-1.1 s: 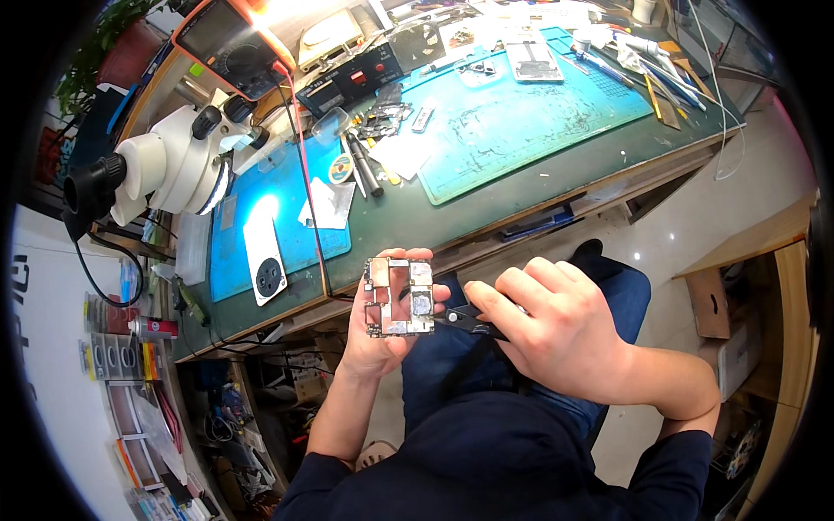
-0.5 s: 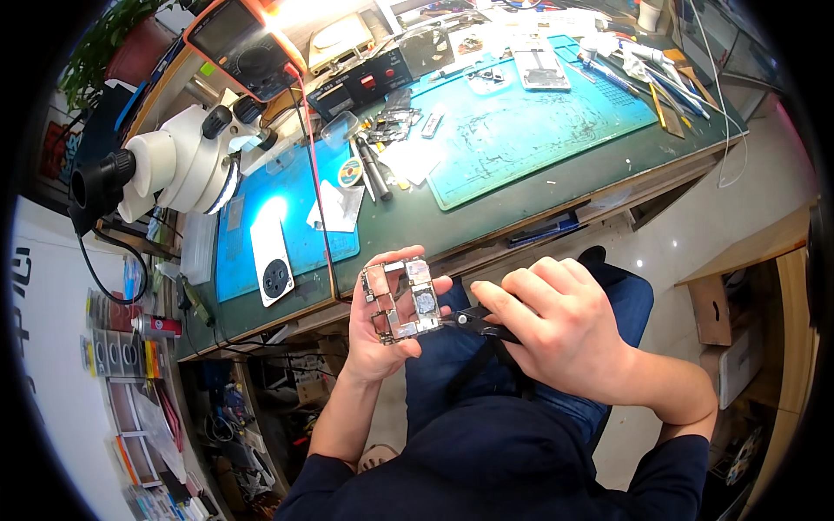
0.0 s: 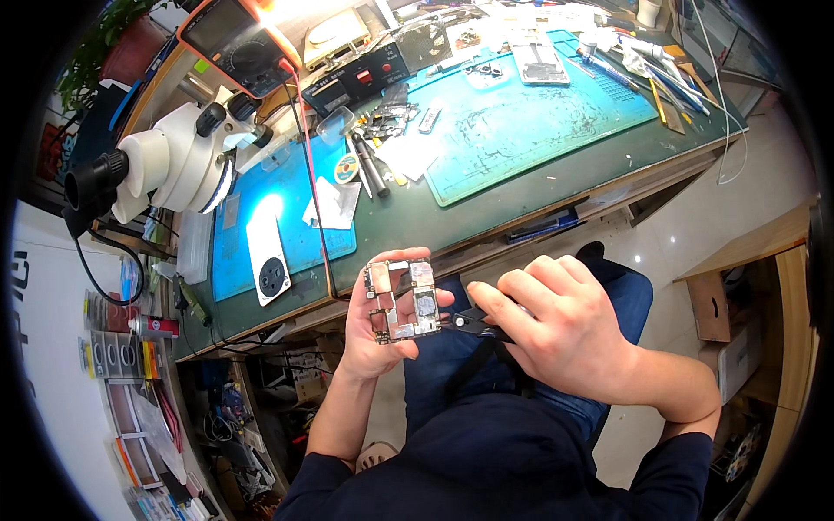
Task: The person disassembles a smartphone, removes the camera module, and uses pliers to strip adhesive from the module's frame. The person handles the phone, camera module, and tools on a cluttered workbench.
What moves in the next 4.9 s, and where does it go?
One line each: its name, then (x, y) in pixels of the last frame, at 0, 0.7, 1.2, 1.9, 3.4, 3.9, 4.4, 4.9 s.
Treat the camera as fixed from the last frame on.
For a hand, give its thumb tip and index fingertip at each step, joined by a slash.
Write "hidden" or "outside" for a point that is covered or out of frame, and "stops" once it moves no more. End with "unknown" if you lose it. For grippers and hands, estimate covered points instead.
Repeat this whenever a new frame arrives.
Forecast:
phone circuit board: (401, 301) (406, 299) (404, 306) (397, 317) (431, 334) (435, 333) stops
black cutting pliers: (480, 324) (481, 326) (504, 287) (475, 302) (460, 322) (461, 320) (462, 318) (468, 318)
left hand: (409, 354)/(396, 244) (411, 354)/(405, 246) (449, 356)/(372, 267) (439, 294)/(375, 322) (428, 388)/(414, 290) (432, 388)/(421, 288) stops
right hand: (508, 318)/(491, 289) (507, 319)/(492, 294) (477, 316)/(478, 297) (440, 324)/(442, 314) (489, 324)/(477, 286) (490, 324)/(478, 287) (490, 322)/(481, 285) (495, 319)/(487, 286)

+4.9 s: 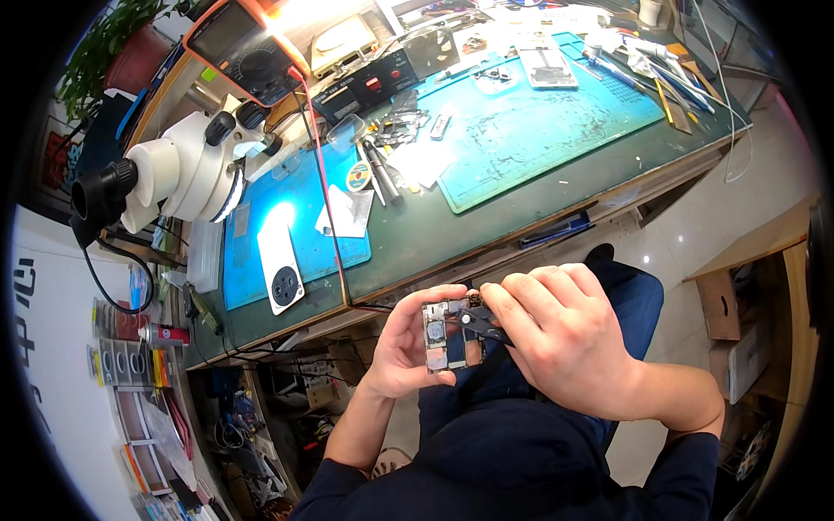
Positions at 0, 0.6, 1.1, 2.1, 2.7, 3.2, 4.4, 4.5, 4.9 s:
left hand: (453, 391)/(437, 290) (459, 386)/(436, 289) (461, 386)/(437, 287) (473, 379)/(442, 288) (470, 379)/(447, 288) (473, 378)/(454, 290) (472, 389)/(448, 286) (474, 384)/(449, 287) (475, 381)/(448, 286)
right hand: (511, 324)/(503, 291) (511, 323)/(502, 285) (509, 323)/(501, 286) (514, 322)/(510, 293) (517, 323)/(515, 295) (520, 324)/(518, 299) (526, 344)/(515, 290) stops

